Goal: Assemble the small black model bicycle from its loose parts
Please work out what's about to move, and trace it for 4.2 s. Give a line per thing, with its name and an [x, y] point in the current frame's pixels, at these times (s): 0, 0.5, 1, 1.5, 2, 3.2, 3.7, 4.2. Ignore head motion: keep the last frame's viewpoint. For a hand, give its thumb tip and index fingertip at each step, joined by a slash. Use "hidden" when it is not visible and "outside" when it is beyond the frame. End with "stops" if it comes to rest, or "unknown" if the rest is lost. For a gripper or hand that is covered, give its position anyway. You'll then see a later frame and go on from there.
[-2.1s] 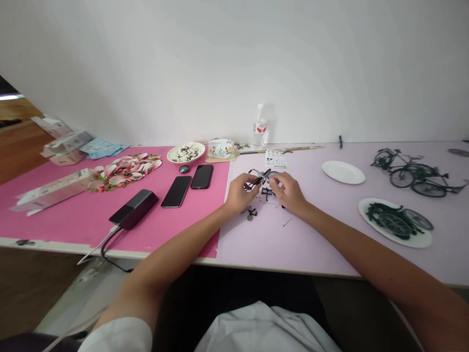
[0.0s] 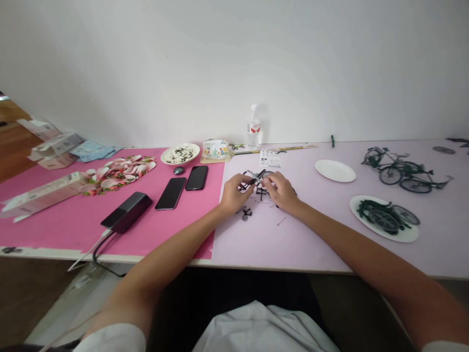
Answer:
left hand: [254, 185]/[253, 182] [255, 185]/[253, 183] [255, 185]/[255, 185] [253, 186]/[256, 167] [258, 183]/[257, 175] stops

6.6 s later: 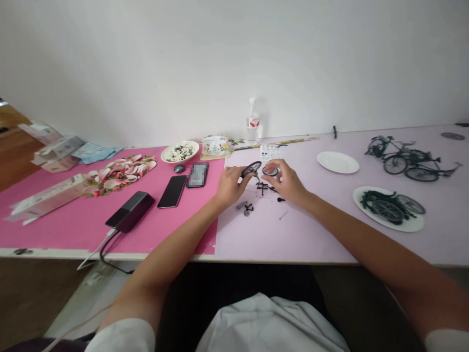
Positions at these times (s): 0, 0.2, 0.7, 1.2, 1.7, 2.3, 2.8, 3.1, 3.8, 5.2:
small black model bicycle frame with wheel: [250, 172] [244, 169] [242, 168] [243, 170] [241, 168] [245, 170] [245, 170] [245, 173] [254, 179] [258, 179]
left hand: [254, 175]/[250, 174] [247, 167]/[243, 175] [245, 165]/[242, 174] [246, 167]/[242, 174] [244, 166]/[241, 173] [248, 172]/[242, 176] [251, 172]/[246, 175] [252, 172]/[248, 174] [257, 182]/[253, 183] [260, 182]/[257, 184]
right hand: [262, 178]/[265, 169] [262, 181]/[263, 182] [257, 196]/[259, 199] [256, 196]/[258, 200] [259, 188]/[258, 190] [263, 177]/[259, 181] [263, 177]/[258, 180] [263, 177]/[257, 178] [260, 179]/[261, 179] [262, 177]/[265, 180]

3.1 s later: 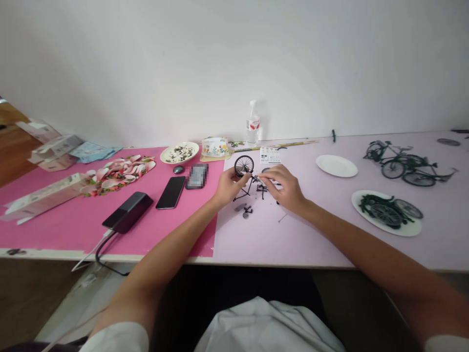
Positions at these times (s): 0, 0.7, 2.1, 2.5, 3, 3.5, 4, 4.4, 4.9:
small black model bicycle frame with wheel: [245, 175] [254, 181] [257, 182] [258, 184] [258, 185] [259, 186] [257, 184] [250, 174] [242, 168]
left hand: [252, 174]/[248, 177] [257, 184]/[252, 185] [260, 185]/[256, 187] [259, 185]/[261, 183] [264, 183]/[262, 183] [264, 182]/[263, 182] [261, 180]/[261, 177] [249, 169]/[247, 168] [241, 166]/[237, 166]
right hand: [262, 180]/[257, 180] [260, 181]/[260, 182] [262, 179]/[264, 183] [263, 178]/[265, 180] [264, 178]/[266, 181] [264, 178]/[266, 183] [265, 179]/[264, 181] [272, 174]/[267, 174] [258, 194]/[256, 196]

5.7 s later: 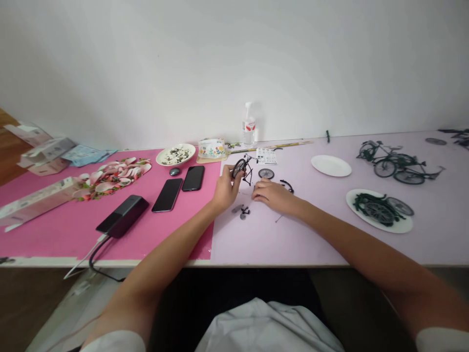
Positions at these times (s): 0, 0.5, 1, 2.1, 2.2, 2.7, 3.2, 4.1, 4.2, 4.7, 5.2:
small black model bicycle frame with wheel: [243, 169] [245, 172] [248, 175] [254, 178] [254, 178] [253, 177] [254, 178] stops
left hand: [242, 172]/[238, 172] [245, 176]/[241, 173] [249, 181]/[245, 176] [255, 186]/[251, 180] [255, 185]/[251, 179] [252, 185]/[250, 177] [252, 186]/[250, 177] [255, 188]/[254, 180] stops
right hand: [252, 198]/[252, 202] [257, 193]/[256, 197] [261, 183]/[255, 188] [260, 181]/[257, 181] [259, 181]/[257, 181] [257, 184]/[254, 182] [257, 183]/[254, 183] [261, 181]/[268, 191] [260, 181]/[267, 191] [259, 182]/[267, 192] [258, 185]/[265, 192]

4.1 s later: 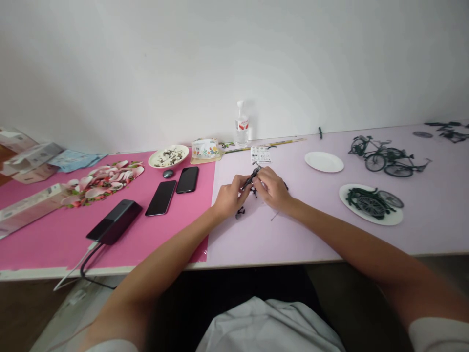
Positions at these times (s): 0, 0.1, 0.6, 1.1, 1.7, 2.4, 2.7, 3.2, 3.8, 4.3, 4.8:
left hand: [250, 187]/[248, 179] [249, 187]/[248, 179] [250, 187]/[248, 180] [250, 188]/[248, 181] [250, 188]/[249, 182] [251, 188]/[249, 181] [250, 188]/[249, 181] [247, 182]/[242, 169] [250, 186]/[244, 168] stops
right hand: [255, 180]/[262, 190] [254, 180]/[261, 190] [253, 181]/[262, 190] [252, 184]/[259, 191] [253, 184]/[259, 191] [253, 183]/[259, 191] [254, 182]/[259, 192] [254, 182]/[253, 187] [255, 181]/[249, 180] [255, 180]/[252, 183] [254, 182]/[254, 186]

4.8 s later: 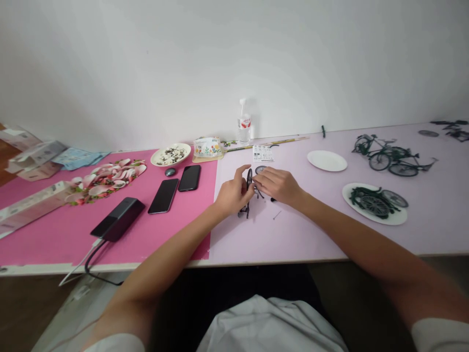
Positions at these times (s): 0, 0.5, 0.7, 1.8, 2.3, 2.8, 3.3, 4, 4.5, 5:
left hand: [253, 185]/[249, 167] [254, 185]/[248, 191] [253, 183]/[247, 193] [251, 182]/[250, 188] [251, 182]/[250, 188] [253, 184]/[254, 186] [254, 185]/[255, 182] [251, 182]/[251, 192] [250, 183]/[251, 188] [250, 183]/[252, 184]

